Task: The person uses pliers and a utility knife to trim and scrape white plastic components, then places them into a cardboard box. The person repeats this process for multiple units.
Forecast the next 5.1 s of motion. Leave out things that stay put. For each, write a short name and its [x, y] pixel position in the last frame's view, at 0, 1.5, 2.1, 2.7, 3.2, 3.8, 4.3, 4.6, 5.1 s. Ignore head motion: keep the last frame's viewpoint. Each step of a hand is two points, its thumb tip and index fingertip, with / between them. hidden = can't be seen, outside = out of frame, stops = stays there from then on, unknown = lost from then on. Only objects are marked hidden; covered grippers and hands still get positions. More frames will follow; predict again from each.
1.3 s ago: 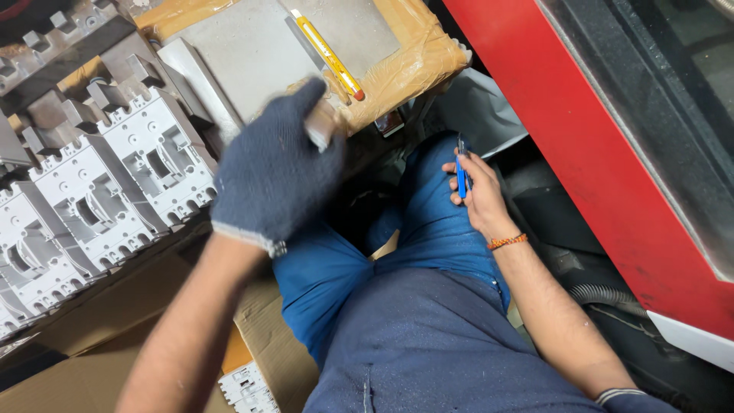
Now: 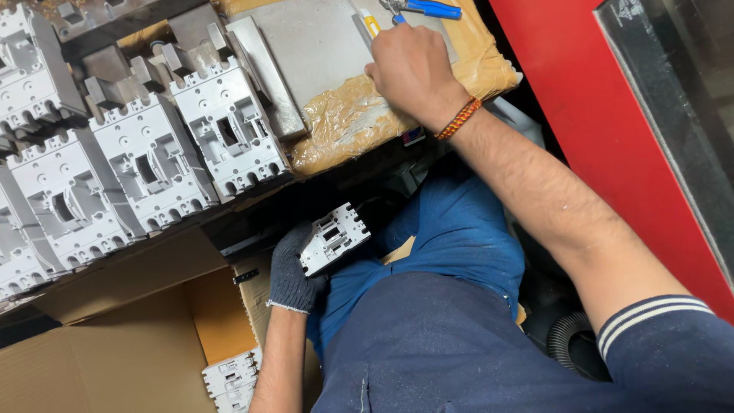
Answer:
white plastic breaker housing: [334, 239] [381, 113] [388, 102] [389, 102] [387, 101] [382, 102] [385, 103] [382, 61] [394, 79]
flat metal file with wooden handle: [365, 34] [410, 213] [412, 151] [405, 138] [402, 137] [406, 176] [454, 180] stops
left hand: [326, 260]/[317, 230] [424, 80]/[392, 74] [431, 80]/[399, 89] [438, 76]/[404, 81] [435, 75]/[401, 82] [424, 77]/[396, 81] [409, 77]/outside [396, 85]/[367, 34] [410, 86]/[403, 32]
right hand: [368, 66]/[387, 61] [413, 223]/[421, 241] [409, 170]/[420, 189] [399, 152]/[406, 172] [398, 153]/[406, 175] [407, 187]/[418, 205] [450, 182]/[455, 203] stops

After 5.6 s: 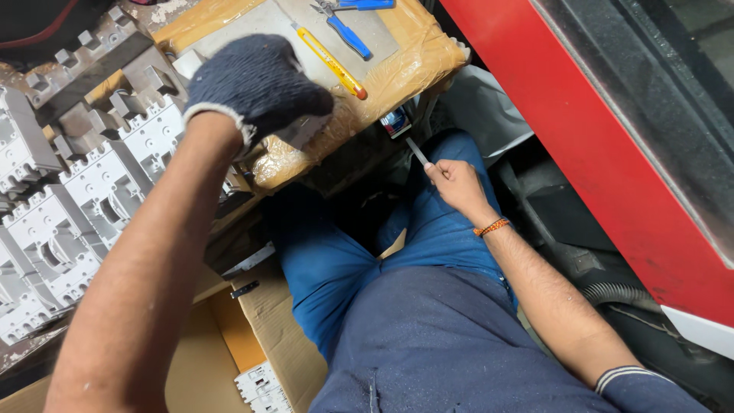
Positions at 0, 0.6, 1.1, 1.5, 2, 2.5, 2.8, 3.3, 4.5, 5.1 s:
white plastic breaker housing: [300, 115] [322, 113] [321, 117] [321, 112] [318, 112] [311, 116] [317, 112] [316, 111] [341, 212] [327, 249]
flat metal file with wooden handle: [422, 158] [370, 168] [340, 131] [331, 131] [326, 121] [325, 116] [334, 137] [331, 134] [422, 178] [315, 79]
left hand: [325, 103]/[297, 89] [354, 78]/[330, 75] [355, 69]/[329, 79] [356, 74]/[327, 81] [353, 71]/[329, 80] [347, 75]/[328, 80] [349, 74]/[329, 79] [343, 72]/[326, 78] [339, 207]/[334, 183] [291, 236]/[305, 238]
right hand: [427, 164]/[438, 184] [383, 180]/[398, 196] [338, 134]/[346, 151] [337, 136]/[345, 149] [330, 128]/[332, 133] [326, 123]/[331, 134] [343, 147]/[351, 161] [341, 145]/[353, 160] [429, 192]/[428, 208] [317, 96]/[335, 96]

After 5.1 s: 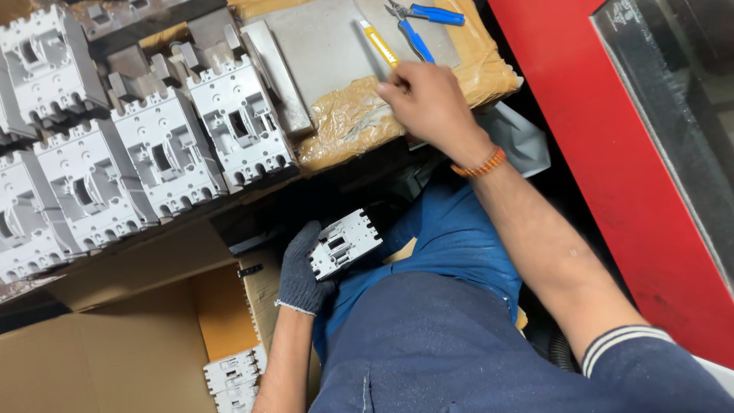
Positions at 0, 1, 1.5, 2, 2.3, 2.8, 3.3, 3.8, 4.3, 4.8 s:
white plastic breaker housing: [344, 243] [348, 245] [372, 228] [371, 231] [385, 251] [334, 230] [332, 235] [326, 235] [327, 230] [328, 225]
flat metal file with wooden handle: [384, 75] [376, 92] stops
yellow utility knife: [384, 49] [442, 117] [437, 218] [442, 210] [427, 214] [419, 228] [422, 235] [425, 235] [427, 233] [410, 226]
left hand: [311, 224]/[323, 228] [313, 233]/[323, 228] [326, 214]/[349, 200] [306, 227]/[351, 208] [375, 274]/[383, 217] [345, 256]/[354, 218] [333, 254]/[349, 219] [330, 248]/[348, 215] [332, 242]/[352, 209] [322, 230]/[347, 204]
right hand: [380, 91]/[395, 95] [441, 111]/[444, 108] [430, 228]/[419, 222] [428, 222]/[422, 223] [408, 228]/[409, 232] [416, 227]/[404, 235] [405, 233]/[397, 223] [409, 232]/[402, 222] [409, 229]/[401, 219] [396, 226]/[399, 214]

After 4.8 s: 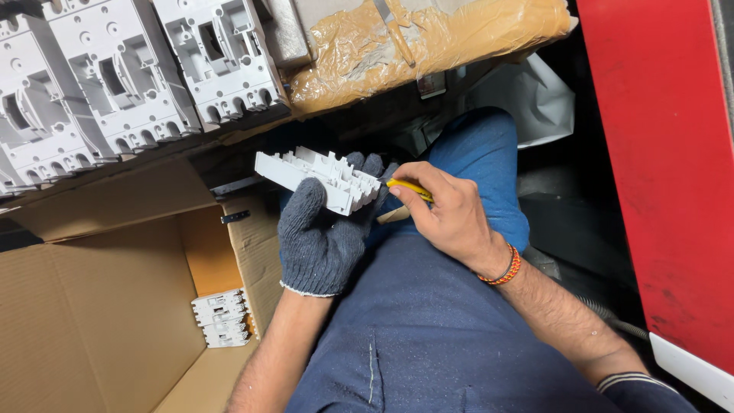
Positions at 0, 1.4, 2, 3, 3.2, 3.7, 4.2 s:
yellow utility knife: [411, 189] [416, 194] [421, 198] [417, 206] [417, 206] [421, 202] [408, 194]
right hand: [395, 188]/[400, 174] [409, 194]/[410, 186] [407, 195]/[406, 187] [398, 200]/[400, 192] [399, 200]/[400, 192] [401, 196]/[401, 189] [390, 191]/[397, 179]

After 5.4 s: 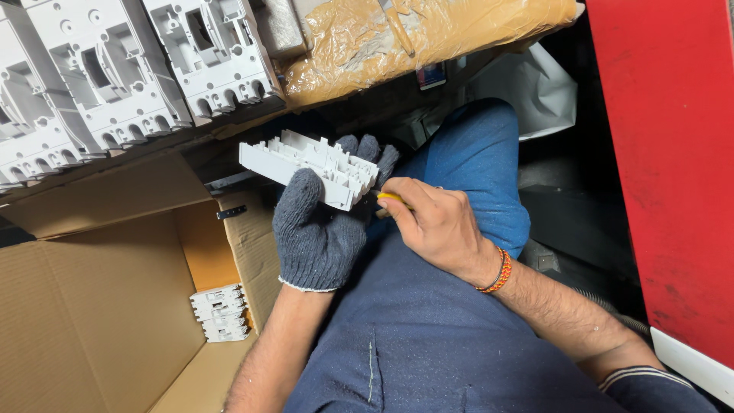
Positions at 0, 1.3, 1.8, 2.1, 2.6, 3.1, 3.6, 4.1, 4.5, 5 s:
white plastic breaker housing: [309, 169] [330, 170] [332, 170] [324, 163] [324, 169] [317, 179] [346, 198] [387, 234] [387, 232] [398, 242]
yellow utility knife: [397, 200] [396, 221] [410, 222] [389, 297] [403, 217] [445, 207] [455, 189] [467, 181] [464, 185] [422, 184]
left hand: [301, 175]/[339, 143] [337, 190]/[364, 152] [337, 187]/[361, 151] [346, 183]/[345, 140] [363, 196]/[344, 153] [322, 185]/[341, 157] [325, 191]/[361, 167] [390, 231]/[406, 209] [383, 221]/[408, 204] [398, 240]/[412, 217]
right hand: [384, 198]/[388, 190] [391, 227]/[388, 217] [388, 226]/[387, 213] [384, 301]/[380, 290] [390, 218]/[390, 208] [420, 209]/[423, 205] [445, 186]/[435, 177] [449, 181]/[444, 164] [446, 183]/[442, 166] [427, 194]/[412, 175]

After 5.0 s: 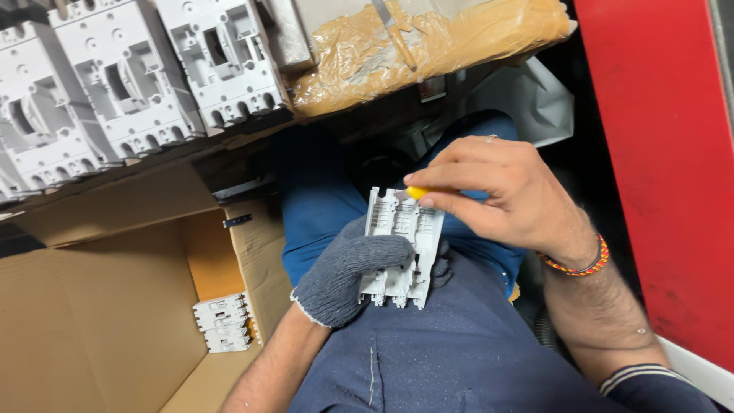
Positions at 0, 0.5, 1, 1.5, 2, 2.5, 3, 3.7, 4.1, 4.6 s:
white plastic breaker housing: [401, 248] [400, 252] [398, 251] [394, 248] [395, 244] [389, 236] [348, 223] [362, 250] [366, 254] [372, 261]
yellow utility knife: [424, 190] [403, 199] [449, 170] [437, 185] [479, 176] [483, 176] [439, 200] [399, 238] [390, 243] [397, 249]
left hand: [401, 246]/[415, 224] [397, 245]/[410, 234] [396, 245]/[409, 228] [392, 247]/[417, 225] [394, 244]/[413, 222] [390, 220]/[408, 214] [323, 199]/[364, 173] [373, 223]/[378, 219] [388, 241]/[388, 226] [388, 246]/[396, 231]
right hand: [429, 201]/[415, 182] [402, 208]/[393, 190] [455, 178]/[443, 160] [442, 195]/[433, 180] [437, 193]/[436, 178] [452, 176]/[452, 174] [434, 204]/[422, 184] [419, 246]/[399, 230] [410, 248]/[392, 236] [411, 256]/[399, 243]

